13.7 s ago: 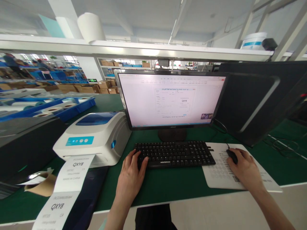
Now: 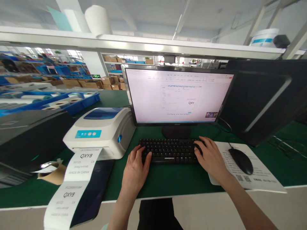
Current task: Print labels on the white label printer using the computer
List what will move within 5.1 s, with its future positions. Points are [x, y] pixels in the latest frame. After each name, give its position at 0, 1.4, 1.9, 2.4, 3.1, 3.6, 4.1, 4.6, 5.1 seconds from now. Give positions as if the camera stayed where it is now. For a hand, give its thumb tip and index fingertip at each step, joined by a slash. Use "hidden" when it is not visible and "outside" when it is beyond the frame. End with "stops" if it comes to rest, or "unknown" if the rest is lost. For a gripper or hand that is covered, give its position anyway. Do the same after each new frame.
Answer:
right hand: [197, 147]/[195, 142] [209, 149]/[206, 144] [212, 151]/[207, 147] [227, 155]/[224, 150] [233, 158]/[233, 149] [233, 158]/[233, 149] [233, 159]/[233, 150] [233, 157]/[233, 149] [234, 156]/[235, 149]

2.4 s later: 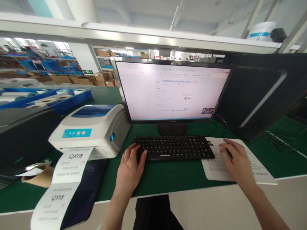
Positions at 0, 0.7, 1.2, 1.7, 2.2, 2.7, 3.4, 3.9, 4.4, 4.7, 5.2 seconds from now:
right hand: [222, 151]/[220, 146] [228, 153]/[228, 145] [228, 153]/[228, 145] [228, 154]/[228, 145] [228, 153]/[228, 145] stops

